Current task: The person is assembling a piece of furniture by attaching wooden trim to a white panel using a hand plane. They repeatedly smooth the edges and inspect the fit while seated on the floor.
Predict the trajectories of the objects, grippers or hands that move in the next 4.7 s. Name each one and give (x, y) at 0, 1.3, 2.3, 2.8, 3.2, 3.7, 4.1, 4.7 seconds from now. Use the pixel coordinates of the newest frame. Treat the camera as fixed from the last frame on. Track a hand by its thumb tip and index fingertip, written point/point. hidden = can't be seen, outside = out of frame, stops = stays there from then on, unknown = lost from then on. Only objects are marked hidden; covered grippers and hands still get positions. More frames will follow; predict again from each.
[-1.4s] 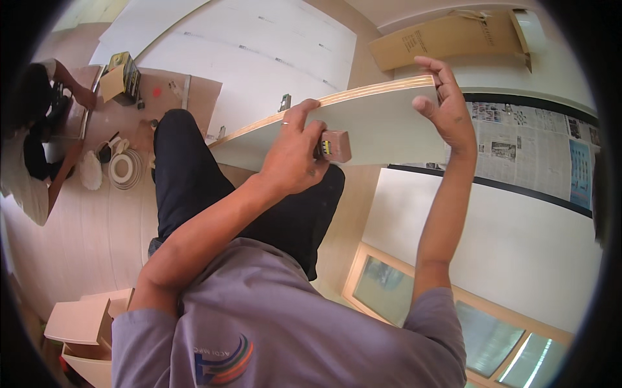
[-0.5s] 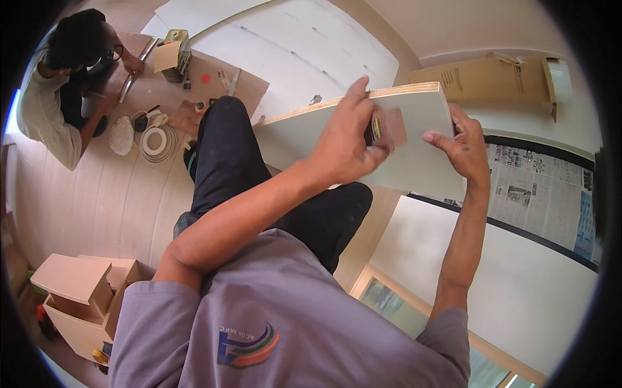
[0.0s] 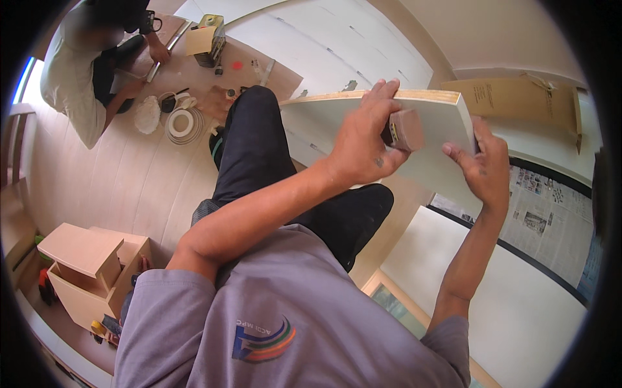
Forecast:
white plywood panel with hinges: (389, 131) (362, 151) (335, 187) (330, 180) (326, 181) (328, 207) (327, 184) (323, 186)
small wooden hand plane: (403, 130) (261, 186) (258, 220) (260, 174) (237, 130) (171, 203) (199, 192) (257, 188)
left hand: (405, 146)/(401, 107) (261, 158)/(255, 169) (270, 219)/(247, 212) (267, 168)/(254, 169) (243, 119)/(240, 125) (163, 188)/(169, 193) (197, 177)/(198, 182) (260, 182)/(246, 184)
right hand: (449, 148)/(456, 119) (366, 224)/(338, 171) (318, 275)/(293, 229) (302, 272)/(291, 237) (314, 288)/(293, 236) (287, 181)/(265, 171) (295, 199)/(269, 200) (307, 165)/(306, 148)

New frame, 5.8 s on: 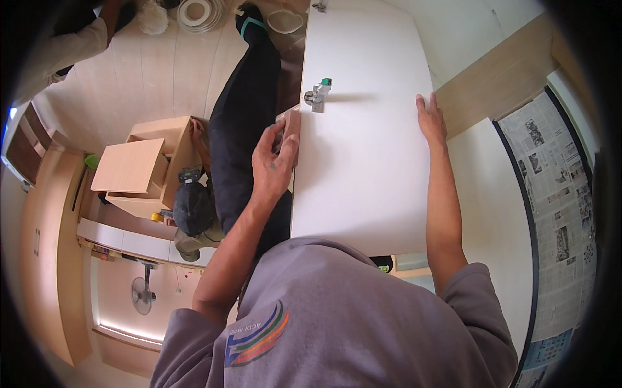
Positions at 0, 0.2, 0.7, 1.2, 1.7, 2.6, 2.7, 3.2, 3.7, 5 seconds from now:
white plywood panel with hinges: (363, 121) (363, 121) (364, 115) (362, 112) (362, 109) (366, 106) (366, 106) (366, 106) (366, 106) (446, 54)
small wooden hand plane: (290, 134) (291, 114) (298, 56) (295, 58) (299, 38) (254, 46) (244, 68) (245, 67) (202, 95) (189, 34)
left hand: (294, 136)/(286, 122) (294, 115)/(287, 105) (300, 54)/(295, 52) (296, 54)/(290, 53) (304, 39)/(297, 36) (243, 38)/(264, 42) (228, 64)/(261, 59) (251, 98)/(199, 45) (214, 116)/(193, 100) (179, 60)/(260, 17)
right hand: (418, 96)/(434, 94) (417, 97)/(432, 95) (415, 100)/(431, 96) (414, 101)/(430, 97) (413, 100)/(429, 96) (353, 42)/(356, 25) (319, 35)/(317, 20) (282, 59)/(268, 24) (335, 183)/(314, 145) (554, 212)/(545, 177)

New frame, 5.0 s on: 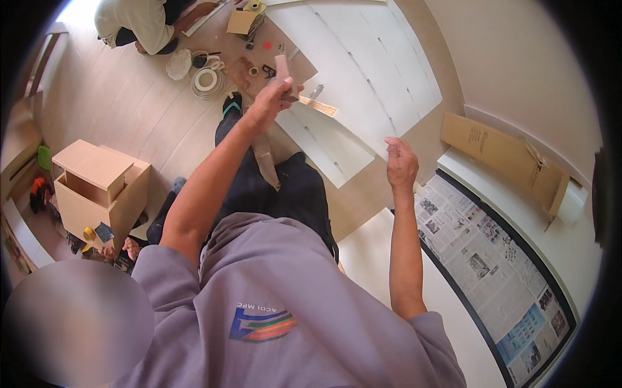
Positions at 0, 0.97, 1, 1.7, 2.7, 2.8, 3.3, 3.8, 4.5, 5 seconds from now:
white plywood panel with hinges: (345, 126) (367, 101) (368, 101) (370, 129) (375, 170) (378, 174) (371, 171) (372, 168) (368, 170) (359, 171)
small wooden hand plane: (285, 77) (308, 62) (310, 62) (334, 117) (355, 153) (355, 162) (338, 145) (341, 149) (326, 131) (301, 86)
left hand: (288, 79)/(297, 84) (312, 73)/(321, 61) (314, 73)/(322, 62) (341, 143)/(342, 111) (352, 172)/(359, 144) (350, 175)/(361, 148) (336, 158)/(339, 138) (336, 159)/(342, 137) (318, 138)/(322, 125) (306, 79)/(304, 82)
right hand: (392, 141)/(389, 142) (421, 104)/(422, 101) (422, 103)/(423, 101) (360, 108)/(379, 111) (407, 213)/(412, 216) (409, 218)/(413, 221) (409, 229)/(411, 230) (414, 232)/(416, 233) (413, 243)/(416, 242) (407, 256)/(410, 251)

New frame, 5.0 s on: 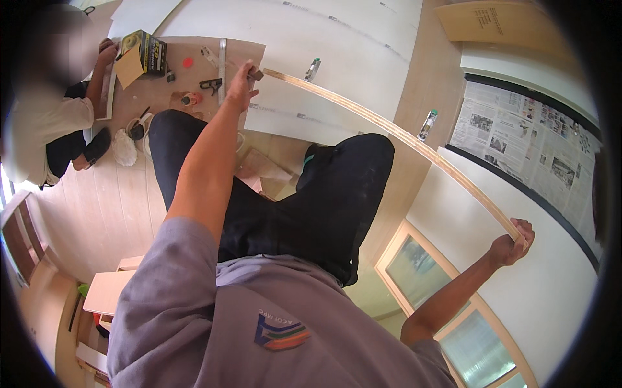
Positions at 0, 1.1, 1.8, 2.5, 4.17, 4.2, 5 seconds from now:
white plywood panel with hinges: (398, 134) (405, 137) (408, 138) (419, 148) (428, 170) stops
small wooden hand plane: (253, 75) (279, 77) (299, 87) (289, 79) (374, 191) (367, 184) (364, 205)
left hand: (250, 63)/(254, 68) (286, 89)/(270, 71) (298, 103)/(298, 75) (300, 79)/(294, 83) (371, 216)/(388, 185) (364, 205)/(379, 169) (345, 213)/(379, 181)
right hand: (519, 239)/(520, 229) (517, 235)/(517, 225) (512, 232)/(510, 225) (519, 222)/(516, 219) (520, 229)/(518, 226) (520, 229)/(517, 226) (511, 236)/(510, 231)

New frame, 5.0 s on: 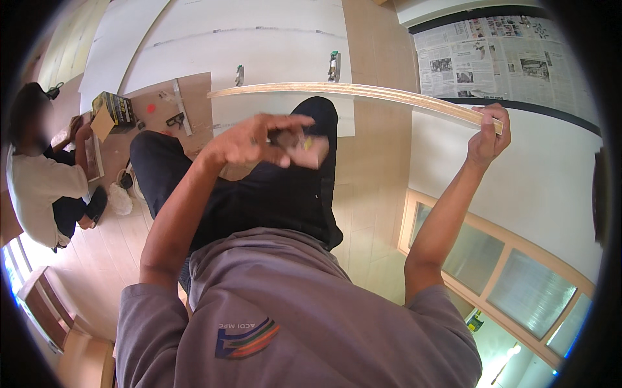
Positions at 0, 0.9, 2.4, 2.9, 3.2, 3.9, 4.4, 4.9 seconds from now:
white plywood panel with hinges: (355, 93) (365, 86) (279, 158) (260, 177) (257, 174) (275, 159) (317, 131) (314, 109)
small wooden hand plane: (303, 148) (338, 75) (194, 120) (164, 118) (154, 148) (139, 182) (210, 145) (201, 125)
left hand: (286, 161)/(308, 122) (325, 90)/(335, 57) (200, 142)/(156, 89) (147, 122)/(161, 112) (139, 152)/(157, 141) (131, 184)/(148, 171) (208, 137)/(224, 141) (195, 116)/(215, 113)
right hand: (484, 115)/(481, 113) (477, 90)/(477, 92) (272, 251)/(293, 234) (279, 258)/(280, 223) (291, 228)/(283, 217) (287, 225)/(283, 220) (319, 199)/(331, 176) (384, 150)/(406, 92)

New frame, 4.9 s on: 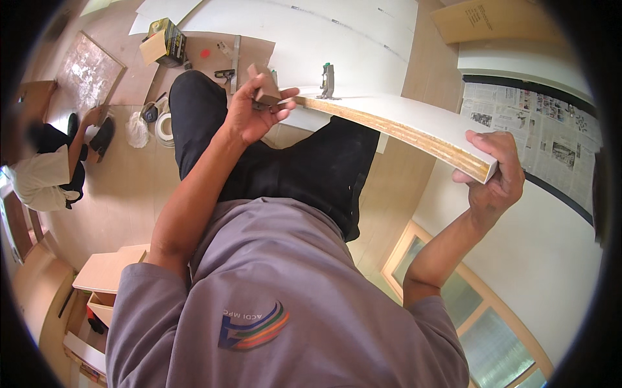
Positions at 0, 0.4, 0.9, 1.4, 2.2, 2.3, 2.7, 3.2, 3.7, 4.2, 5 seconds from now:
white plywood panel with hinges: (389, 116) (402, 114) (412, 117) (398, 114) (407, 111) (409, 110) (412, 106) (424, 110) (425, 103) (424, 102) (409, 107)
small wooden hand plane: (263, 86) (296, 70) (306, 61) (285, 79) (387, 149) (383, 139) (393, 125) (424, 168) (464, 210) (441, 171) (365, 112)
left hand: (263, 75)/(280, 80) (298, 62)/(310, 72) (306, 52)/(327, 64) (292, 76)/(302, 83) (384, 164)/(393, 104) (383, 156)/(386, 97) (392, 144)/(391, 81) (420, 175)/(422, 139) (450, 206)/(462, 180) (435, 187)/(456, 136) (370, 129)/(365, 91)
right hand: (442, 175)/(476, 137) (459, 168)/(488, 132) (475, 170)/(497, 139) (480, 176)/(503, 150) (495, 180)/(507, 169) (495, 176)/(507, 165) (494, 169)/(509, 162) (494, 155)/(508, 156) (495, 147)/(508, 151) (491, 146)/(505, 146) (496, 152)/(508, 153)

